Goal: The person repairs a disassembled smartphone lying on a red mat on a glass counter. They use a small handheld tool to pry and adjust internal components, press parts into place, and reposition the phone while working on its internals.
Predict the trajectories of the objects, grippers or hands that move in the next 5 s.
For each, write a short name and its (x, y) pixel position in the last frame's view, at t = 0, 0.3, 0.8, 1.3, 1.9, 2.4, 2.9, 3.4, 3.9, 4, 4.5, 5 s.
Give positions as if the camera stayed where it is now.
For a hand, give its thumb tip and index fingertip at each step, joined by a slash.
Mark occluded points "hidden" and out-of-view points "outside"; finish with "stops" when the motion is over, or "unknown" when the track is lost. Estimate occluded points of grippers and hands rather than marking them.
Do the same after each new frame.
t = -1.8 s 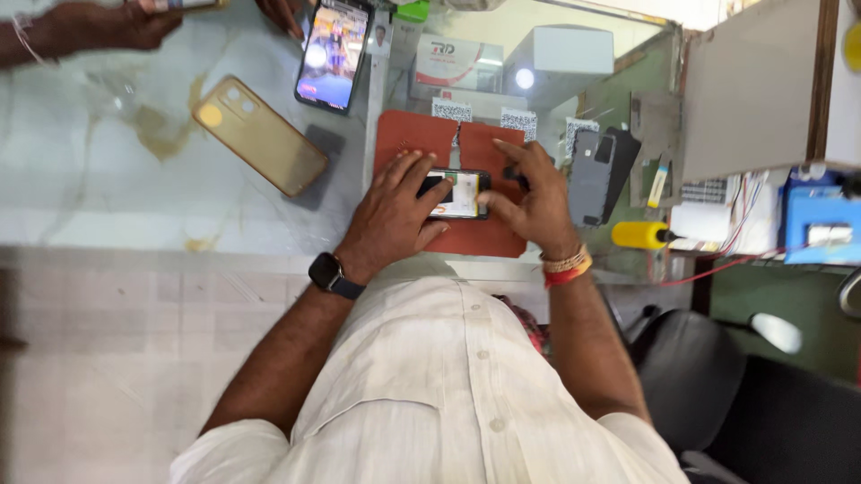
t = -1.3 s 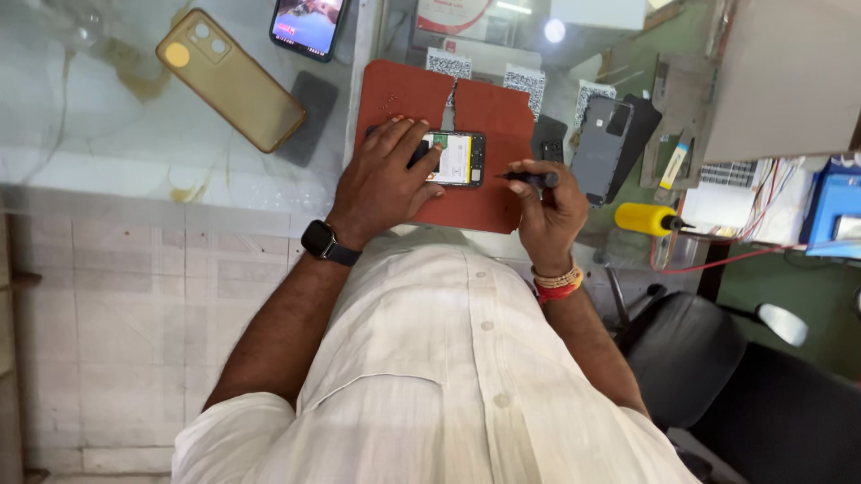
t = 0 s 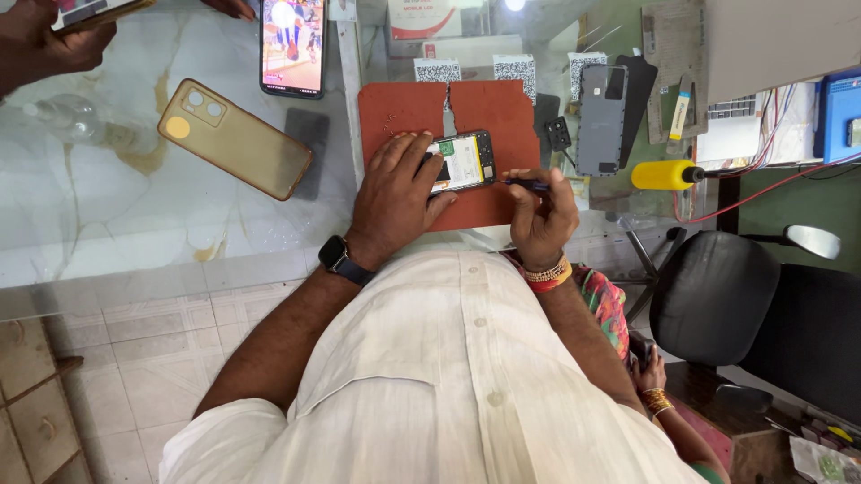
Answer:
small dark screwdriver: (522, 183) (515, 183) (507, 180) (513, 183) (510, 180) (518, 173) (521, 174) (516, 176) (517, 174) (516, 174) (540, 165) (563, 167)
left hand: (450, 201)/(438, 155) (451, 203)/(437, 162) (450, 201)/(434, 163) (452, 201)/(438, 165) (452, 203)/(437, 159) (452, 202)/(441, 156) (452, 200)/(440, 153) (454, 200)/(444, 151) (471, 227)/(486, 180) (474, 226)/(481, 179) (486, 179)/(486, 176) (492, 186)/(486, 186)
right hand: (520, 184)/(556, 162) (512, 179)/(521, 167) (521, 178)/(516, 166) (512, 186)/(519, 165) (499, 188)/(517, 159) (523, 180)/(527, 150) (523, 179)/(535, 144) (506, 176)/(523, 151) (514, 182)/(532, 150) (514, 177)/(529, 149) (534, 171)/(575, 135) (555, 176)/(606, 141)

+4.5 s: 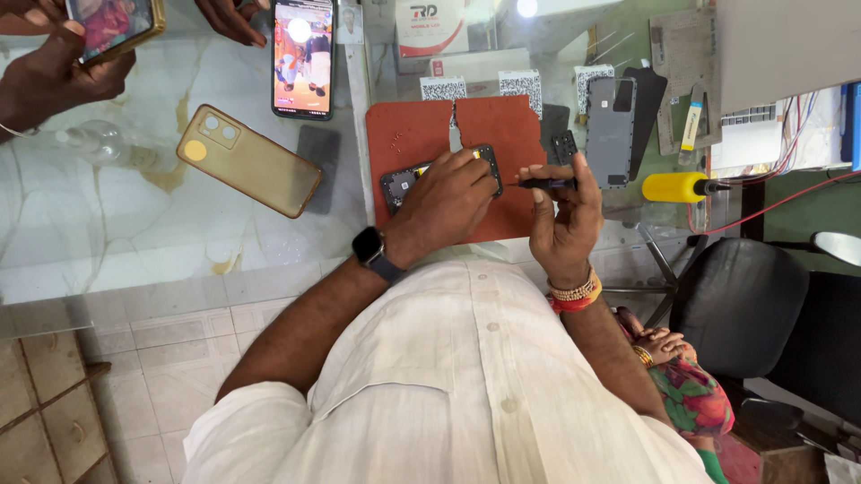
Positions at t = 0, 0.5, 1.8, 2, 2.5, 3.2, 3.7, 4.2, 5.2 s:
small dark screwdriver: (543, 183) (567, 184) (568, 187) (576, 187) (560, 185) (555, 169) (551, 166) (527, 171) (504, 184)
left hand: (490, 196)/(491, 192) (498, 202)/(492, 201) (366, 141)/(362, 100) (386, 142)/(390, 105) (379, 154)/(382, 126) (431, 223)/(408, 181) (444, 227)/(416, 177) (445, 223)/(415, 171) (431, 180)/(398, 133)
right hand: (539, 188)/(578, 154) (560, 193)/(610, 158) (563, 191)/(611, 148) (567, 194)/(611, 158) (554, 193)/(594, 157) (549, 181)/(554, 151) (539, 170)/(576, 131) (517, 175)/(542, 143) (502, 185)/(495, 171)

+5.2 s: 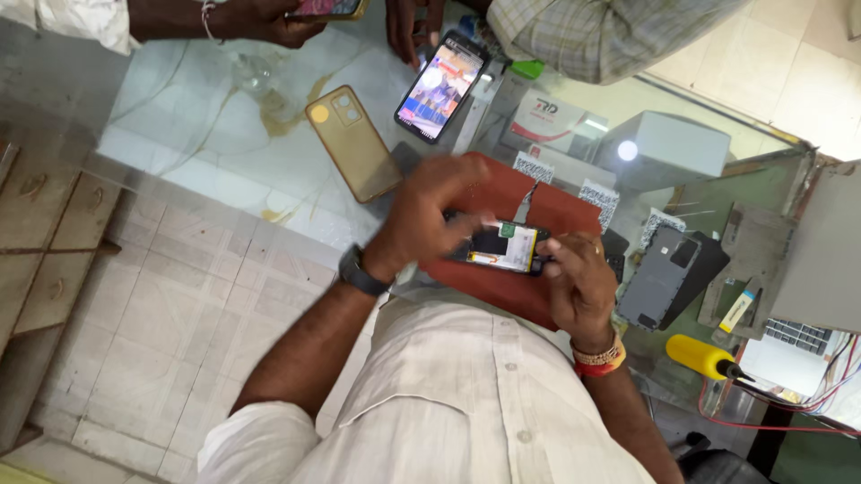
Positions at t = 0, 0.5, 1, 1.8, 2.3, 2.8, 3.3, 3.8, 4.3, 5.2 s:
left hand: (491, 226)/(485, 176) (493, 282)/(502, 241) (488, 275)/(502, 232) (478, 245)/(485, 233) (488, 263)/(484, 236) (491, 280)/(490, 234) (491, 276)/(490, 234) (492, 275)/(491, 233) (492, 275)/(490, 233) (522, 267)/(520, 266)
right hand: (548, 262)/(549, 245) (551, 261)/(554, 242) (547, 270)/(558, 244) (541, 261)/(560, 236) (539, 267)/(554, 246) (553, 269)/(559, 247) (541, 265)/(560, 239) (550, 270)/(562, 249) (557, 265)/(573, 237) (563, 263)/(583, 238)

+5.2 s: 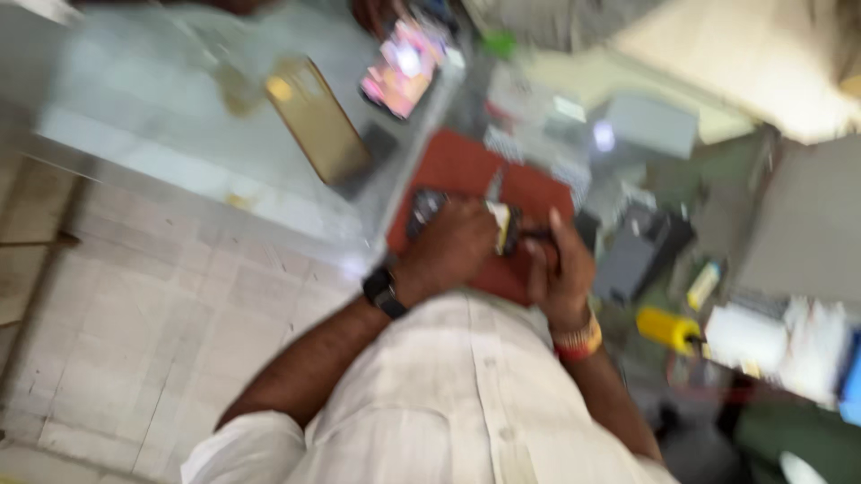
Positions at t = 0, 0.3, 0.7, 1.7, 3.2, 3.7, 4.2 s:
small dark screwdriver: (537, 234) (550, 235) (569, 235) (537, 237) stops
left hand: (494, 245)/(492, 244) (499, 241)/(504, 230) (499, 221)/(498, 218) (444, 173)/(456, 157) unknown
right hand: (534, 240)/(553, 212) (548, 240)/(580, 213) (558, 240)/(601, 216) (534, 240)/(548, 225) (522, 249)/(537, 228) (535, 243)/(549, 221) (528, 238)/(540, 222)

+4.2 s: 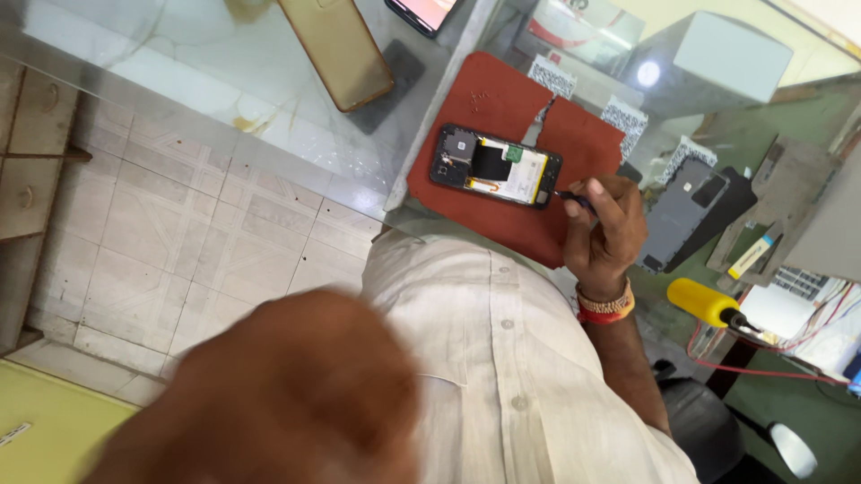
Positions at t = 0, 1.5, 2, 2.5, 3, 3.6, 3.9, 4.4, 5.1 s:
small dark screwdriver: (576, 198) (576, 195) (576, 196) (578, 194) (576, 191) (580, 191) (602, 186) (611, 184) (619, 188)
right hand: (569, 194)/(590, 178) (561, 196)/(593, 178) (563, 199)/(595, 186) (580, 195)/(606, 177) (573, 199)/(593, 179) (572, 195)/(603, 175) (599, 192)/(644, 166) (606, 189)/(659, 164) (611, 192)/(668, 171)

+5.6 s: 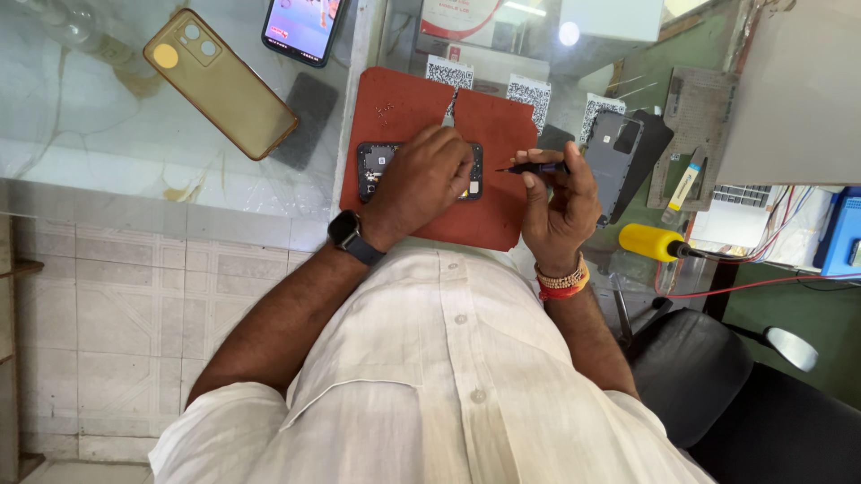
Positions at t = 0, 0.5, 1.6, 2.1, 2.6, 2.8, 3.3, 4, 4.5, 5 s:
disassembled smartphone: (420, 172) (419, 172) (419, 174) (419, 174) (420, 178) (419, 179) (414, 184) (412, 183) (391, 215) (391, 215)
small dark screwdriver: (534, 168) (530, 165) (515, 161) (498, 168) (488, 175) (491, 171) (488, 170) (493, 167) (498, 168) (497, 174)
left hand: (469, 167)/(463, 164) (472, 179)/(481, 164) (367, 102)/(382, 95) (368, 102)/(370, 89) (371, 158)/(363, 146) (369, 168)/(355, 152) (369, 169)/(352, 151) (369, 167)/(352, 151) (435, 307)/(467, 226) (380, 455)/(430, 338)
right hand: (529, 172)/(568, 142) (526, 170)/(564, 139) (509, 165)/(539, 134) (502, 166)/(502, 144) (500, 168)/(488, 159) (494, 167)/(488, 152) (493, 171)/(486, 149) (487, 168)/(497, 142) (494, 169)/(501, 146) (503, 174)/(504, 147)

